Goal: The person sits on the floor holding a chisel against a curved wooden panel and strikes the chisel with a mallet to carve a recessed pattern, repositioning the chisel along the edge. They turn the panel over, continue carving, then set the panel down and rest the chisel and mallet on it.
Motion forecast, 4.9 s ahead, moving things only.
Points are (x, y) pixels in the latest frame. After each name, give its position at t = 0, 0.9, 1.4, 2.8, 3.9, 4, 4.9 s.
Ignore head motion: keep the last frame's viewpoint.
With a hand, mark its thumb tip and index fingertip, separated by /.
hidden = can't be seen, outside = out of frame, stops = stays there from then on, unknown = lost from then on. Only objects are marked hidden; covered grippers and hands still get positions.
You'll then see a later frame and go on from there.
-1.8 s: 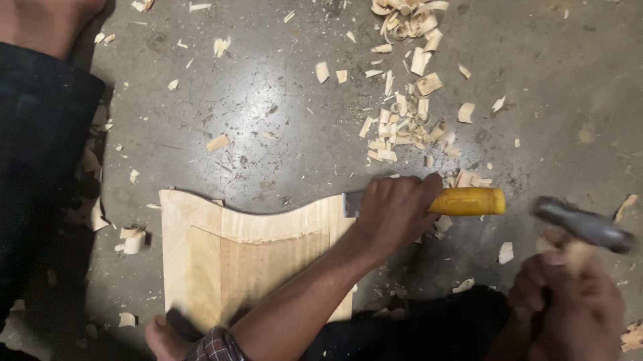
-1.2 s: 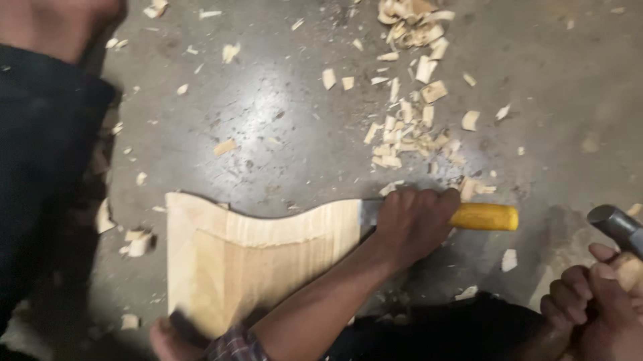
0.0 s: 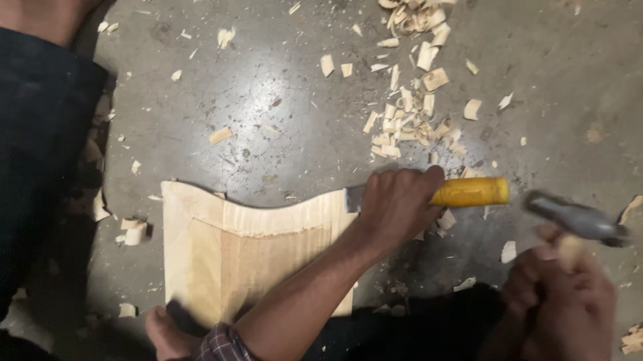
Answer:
yellow-handled chisel: (444, 194) (443, 190) (444, 190) (427, 184) (436, 186) (436, 185) (426, 184)
ball-peen hammer with wooden handle: (568, 251) (605, 239) (591, 226) (568, 215) (602, 223) (555, 224) (543, 213)
left hand: (436, 208)/(429, 189) (437, 203)/(436, 181) (438, 201)/(436, 182) (424, 192)/(417, 177) (427, 198)/(431, 176) (431, 197)/(429, 178) (425, 196)/(419, 179)
right hand: (536, 248)/(537, 231) (571, 236)/(568, 223) (553, 231)/(549, 221) (540, 225)/(535, 210) (573, 219)/(569, 215) (531, 241)/(527, 244) (523, 222)/(523, 218)

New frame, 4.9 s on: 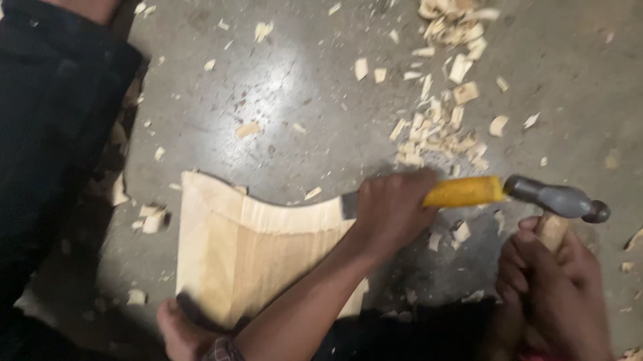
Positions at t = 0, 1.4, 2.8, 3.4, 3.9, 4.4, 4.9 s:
yellow-handled chisel: (437, 195) (418, 218) (376, 220) (363, 219) (361, 220) (347, 214) (365, 222)
ball-peen hammer with wooden handle: (550, 233) (525, 257) (473, 277) (456, 279) (484, 290) (451, 283) (457, 280)
left hand: (435, 206)/(431, 189) (409, 231)/(414, 211) (369, 224)/(371, 209) (363, 226)/(366, 211) (358, 225)/(358, 211) (347, 219)/(345, 207) (364, 225)/(367, 213)
right hand: (529, 240)/(529, 235) (498, 254)/(500, 248) (488, 280)/(461, 273) (442, 280)/(446, 280) (455, 283)/(460, 280) (439, 282)/(432, 288) (445, 287)/(447, 280)

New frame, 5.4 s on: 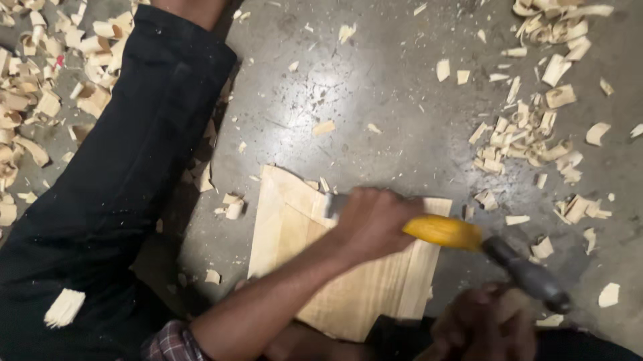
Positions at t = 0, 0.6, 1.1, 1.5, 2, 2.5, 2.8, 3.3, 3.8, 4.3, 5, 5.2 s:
yellow-handled chisel: (417, 227) (419, 225) (410, 226) (409, 225) (402, 218) (402, 214) (399, 210) (393, 207) (382, 197) (378, 190) (358, 163) (387, 203)
ball-peen hammer with wooden handle: (511, 303) (537, 306) (504, 303) (539, 311) (495, 293) (560, 313) (553, 310) (527, 296) (491, 283) (484, 269) (436, 255) (527, 242)
left hand: (412, 225)/(421, 216) (418, 230)/(419, 215) (409, 231)/(411, 216) (406, 232)/(409, 212) (404, 226)/(407, 206) (396, 221)/(400, 204) (396, 219)/(395, 203) (392, 216)/(391, 202) (387, 206)/(380, 195) (379, 195)/(377, 187) (370, 175)/(368, 162) (389, 216)/(395, 193)
right hand: (504, 307)/(490, 304) (493, 305)/(508, 309) (487, 308)/(483, 301) (506, 306)/(499, 298) (478, 275)/(472, 272) (527, 291)/(516, 280) (521, 285)/(509, 275) (490, 279)/(479, 270) (474, 271)/(464, 264) (463, 260)/(465, 260) (430, 241)/(430, 236) (518, 213)/(502, 222)

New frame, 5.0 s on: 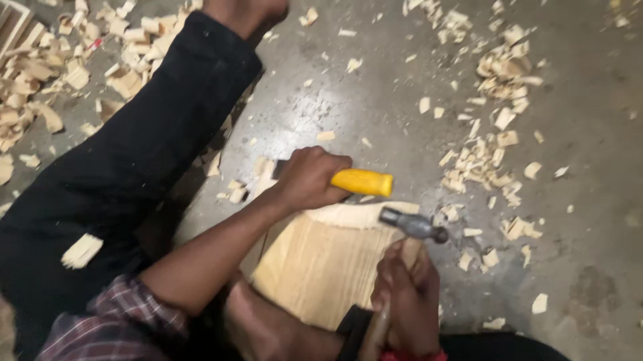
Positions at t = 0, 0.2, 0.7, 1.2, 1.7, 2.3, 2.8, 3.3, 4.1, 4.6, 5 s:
yellow-handled chisel: (344, 178) (366, 215) (285, 135) (298, 117) (127, 277) outside outside outside (248, 54) (306, 112) (359, 229)
ball-peen hammer with wooden handle: (405, 263) (479, 259) (470, 237) (470, 237) (470, 237) (470, 237) (470, 237) (470, 237) (470, 237) (470, 237) (464, 231)
wooden panel with curved edge: (323, 261) (323, 261) (327, 260) (344, 279) outside outside outside outside outside (337, 265) (333, 269)
left hand: (353, 190)/(353, 179) (367, 228)/(374, 208) (292, 145)/(276, 134) (323, 136)/(301, 125) (220, 301)/(193, 265) outside outside outside (293, 86)/(269, 78) (314, 137)/(295, 129) (349, 240)/(351, 224)
right hand: (399, 256)/(399, 252) (474, 238)/(461, 246) (396, 191)/(408, 197) (431, 199)/(438, 187) (484, 343)/(499, 324) (504, 308)/(490, 288) (502, 329)/(478, 308) outside/(476, 347) (538, 228)/(545, 211) (420, 192)/(438, 207) (457, 208)/(474, 207)

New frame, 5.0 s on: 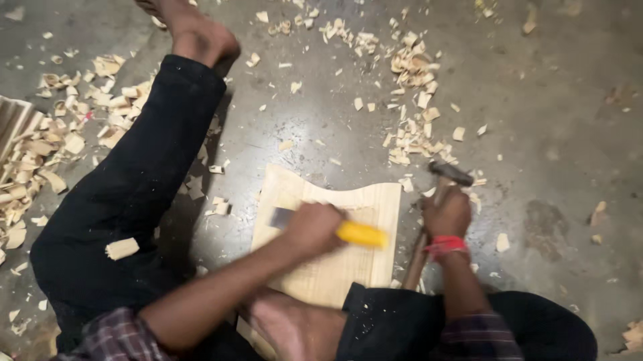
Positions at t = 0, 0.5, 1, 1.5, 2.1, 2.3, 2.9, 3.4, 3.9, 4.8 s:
yellow-handled chisel: (345, 231) (384, 215) (383, 219) (380, 222) (377, 221) (375, 221) (371, 215) (376, 215) (373, 215) (370, 215)
ball-peen hammer with wooden handle: (435, 208) (534, 280) (477, 277) (460, 270) (457, 277) (451, 278) (448, 276) (449, 267) (444, 272) (453, 269)
left hand: (339, 243)/(337, 228) (386, 224)/(377, 212) (386, 226)/(381, 214) (381, 230)/(378, 217) (380, 229)/(374, 217) (379, 228)/(373, 217) (374, 223)/(367, 213) (377, 221)/(374, 211) (377, 221)/(370, 211) (372, 221)/(366, 210)
right hand: (429, 193)/(444, 189) (544, 268)/(526, 270) (464, 272)/(457, 269) (449, 267)/(447, 267) (462, 270)/(448, 273) (448, 272)/(441, 276) (449, 270)/(443, 272) (440, 257)/(435, 264) (439, 264)/(433, 269) (445, 255)/(438, 267)

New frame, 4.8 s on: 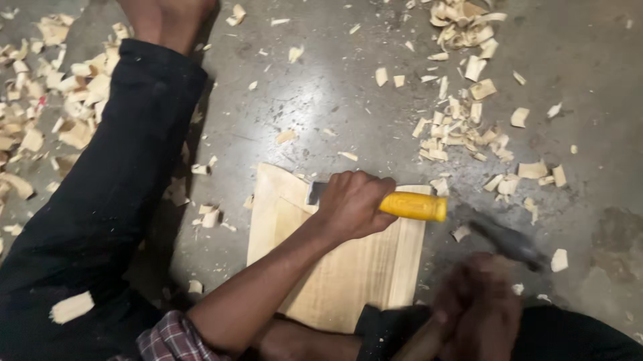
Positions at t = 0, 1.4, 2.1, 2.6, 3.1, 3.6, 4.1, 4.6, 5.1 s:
yellow-handled chisel: (390, 204) (379, 195) (374, 192) (371, 191) (368, 187) (388, 201) (380, 181) (372, 179) (371, 175)
ball-peen hammer with wooden handle: (486, 273) (465, 275) (463, 265) (461, 259) (452, 256) (492, 258) (479, 255) (453, 243) (451, 239)
left hand: (392, 212)/(386, 198) (379, 202)/(375, 193) (376, 198)/(371, 189) (373, 196)/(369, 188) (371, 193)/(367, 185) (383, 206)/(384, 194) (383, 188)/(378, 179) (374, 185)/(368, 176) (371, 180)/(366, 174)
right hand: (477, 256)/(467, 268) (470, 256)/(451, 253) (460, 246)/(453, 251) (455, 244)/(446, 249) (449, 241)/(441, 244) (491, 236)/(483, 247) (471, 231)/(464, 244) (454, 224)/(445, 232) (451, 218)/(447, 230)

